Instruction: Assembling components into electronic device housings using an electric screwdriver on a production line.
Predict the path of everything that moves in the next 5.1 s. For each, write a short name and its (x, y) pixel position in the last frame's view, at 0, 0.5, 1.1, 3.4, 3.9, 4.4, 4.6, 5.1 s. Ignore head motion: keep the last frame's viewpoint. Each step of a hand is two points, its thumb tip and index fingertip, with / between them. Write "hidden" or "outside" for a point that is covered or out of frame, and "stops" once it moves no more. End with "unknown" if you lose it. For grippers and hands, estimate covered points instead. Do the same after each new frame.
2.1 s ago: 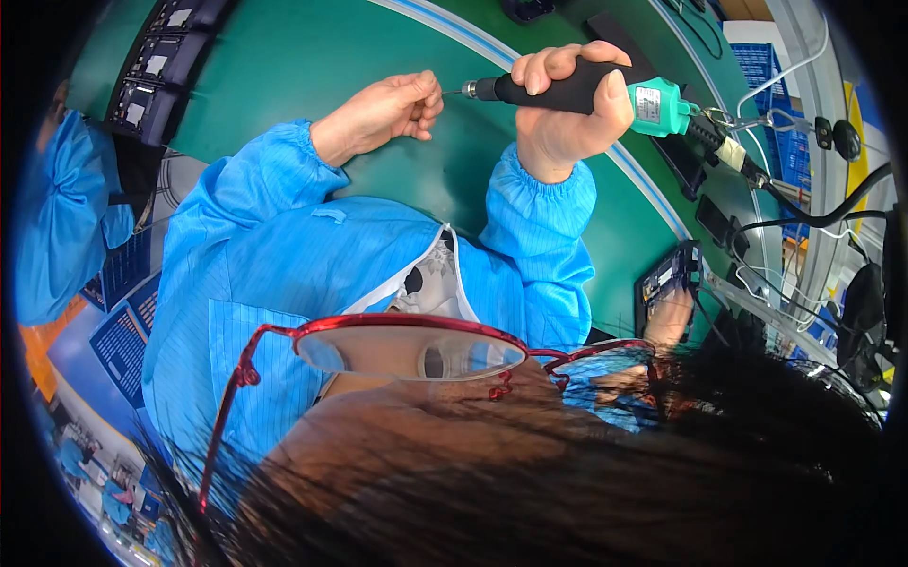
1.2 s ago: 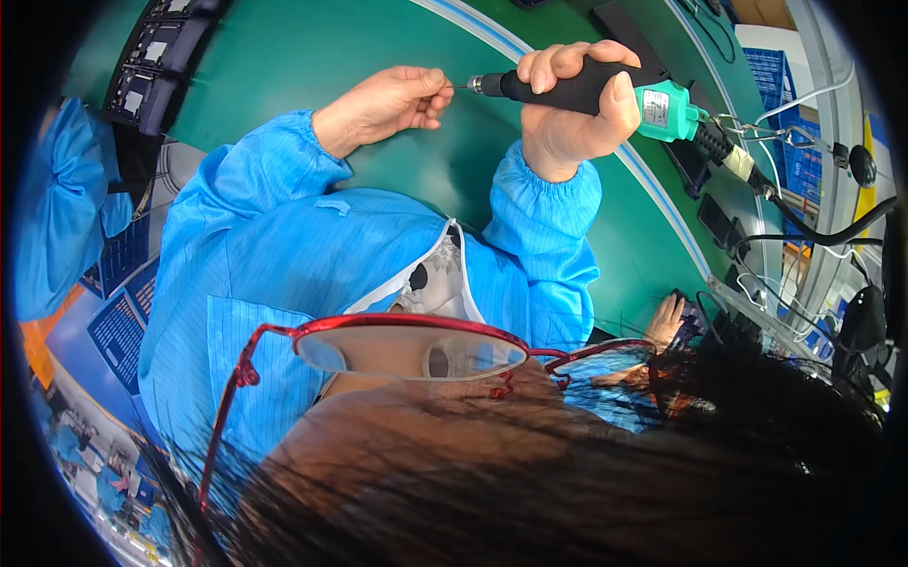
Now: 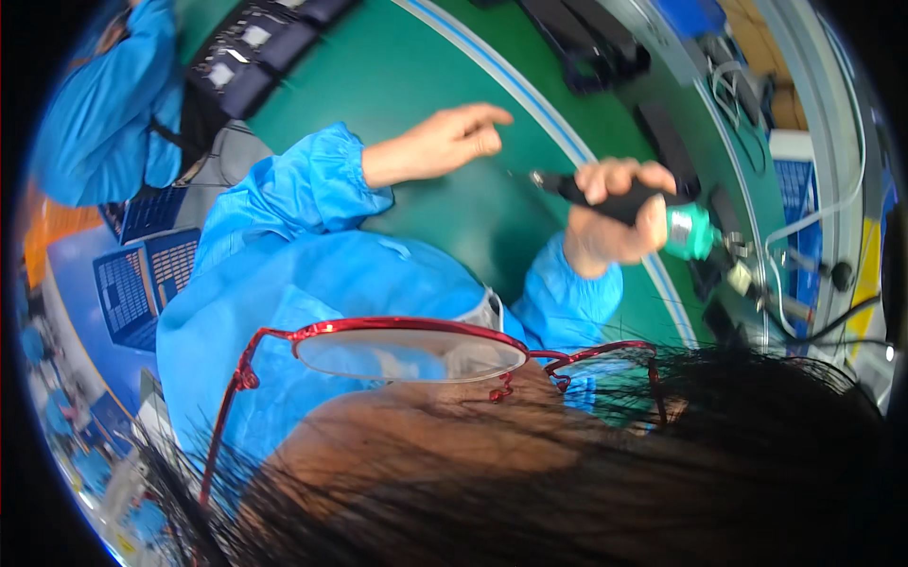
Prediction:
black and teal electric screwdriver: (633, 207) (630, 207) (640, 252) hidden hidden (630, 147) (639, 178) hidden
black fixture tray with four device housings: (258, 43) (295, 15) (302, 67) (478, 204) stops
left hand: (500, 143)/(505, 128) (260, 3)/(236, 2) (273, 46)/(267, 35) outside (636, 76)/(636, 71) (615, 75)/(618, 74) (647, 29)/(651, 28) outside
right hand: (657, 209)/(654, 172) (669, 214)/(659, 182) (679, 253)/(672, 222) unknown

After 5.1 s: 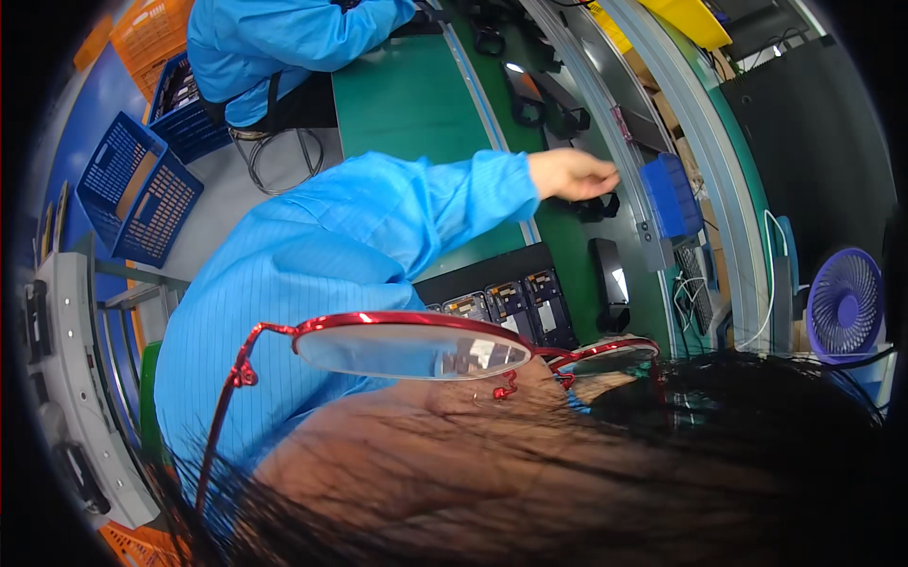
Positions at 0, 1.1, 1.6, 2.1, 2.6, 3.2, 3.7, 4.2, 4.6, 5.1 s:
black and teal electric screwdriver: hidden (637, 379) (636, 371) (635, 370) (636, 373) (637, 376) (634, 372) (620, 396) (612, 387) (609, 381)
left hand: (613, 164)/(615, 168) (554, 325)/(561, 327) (555, 318)/(557, 322) (562, 314)/(560, 326) (562, 315)/(552, 331) (569, 316)/(555, 331) (567, 317)/(553, 334) (546, 310)/(540, 320) (543, 317)/(544, 321) (549, 308)/(540, 325)
right hand: (628, 337)/(634, 334) (665, 379)/(665, 363) (660, 367)/(657, 351) (652, 361)/(655, 348) (657, 366)/(658, 352) (660, 377)/(660, 357) (655, 366)/(656, 349) (632, 381)/(635, 370) (629, 368)/(626, 364) (620, 362)/(617, 360)

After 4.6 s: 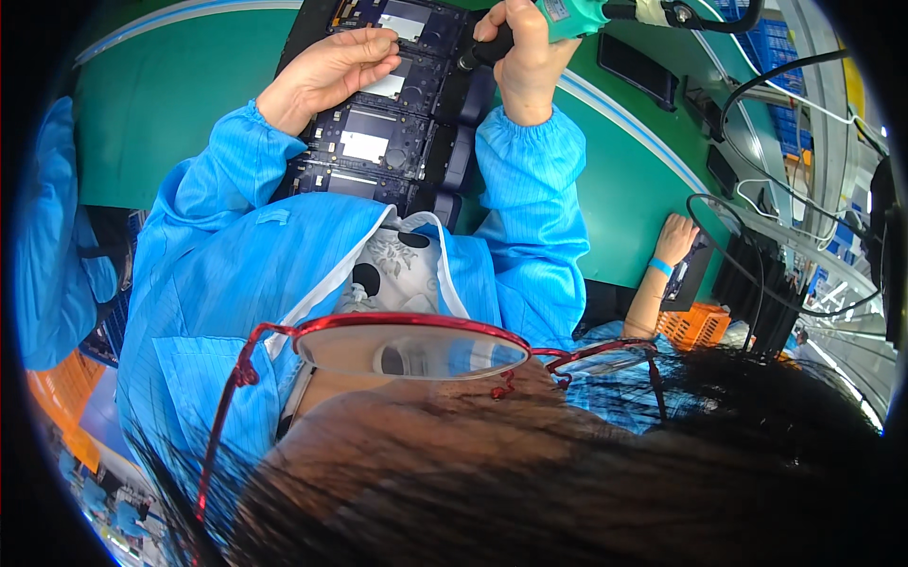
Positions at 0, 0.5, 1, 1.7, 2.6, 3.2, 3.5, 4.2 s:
black and teal electric screwdriver: (528, 31) (515, 28) (564, 45) (544, 45) (526, 91) (504, 92) (493, 85) (541, 79)
left hand: (384, 39)/(397, 38) (377, 27)/(393, 47) (399, 36)/(403, 70) (401, 40)/(400, 77) (370, 41)/(376, 68) (374, 46)/(374, 76) (393, 71)/(397, 102) (399, 82)/(413, 111)
right hand: outside outside (570, 15)/outside (580, 31)/outside (518, 65)/(508, 47) (476, 68)/(480, 54) (453, 83)/(457, 69) (553, 60)/(534, 26)

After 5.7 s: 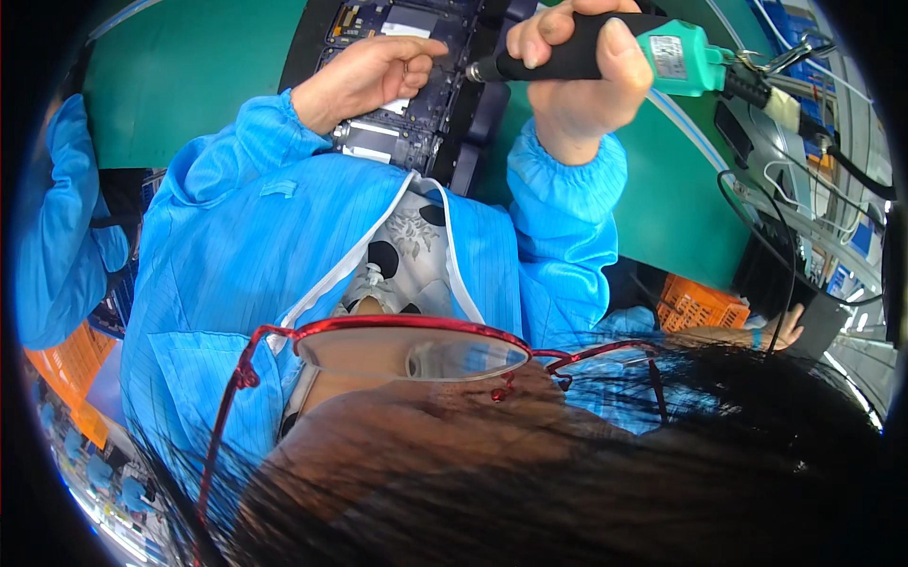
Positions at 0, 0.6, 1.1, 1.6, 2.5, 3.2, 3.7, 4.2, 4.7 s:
black and teal electric screwdriver: (599, 52) (537, 128) (519, 121) (500, 104) (704, 198) outside outside outside outside
black fixture tray with four device housings: (403, 77) (403, 77) (403, 77) (373, 98) (623, 131) (635, 133) stops
left hand: (427, 41)/(449, 52) (429, 30)/(435, 52) (426, 27)/(431, 50) outside/(254, 22) (598, 58)/(594, 74) outside/(407, 20) outside/(398, 3) stops
right hand: (618, 35)/(595, 1) (493, 103)/(504, 86) (470, 106)/(484, 89) (464, 95)/(472, 74) (697, 181)/(698, 181) outside outside outside outside

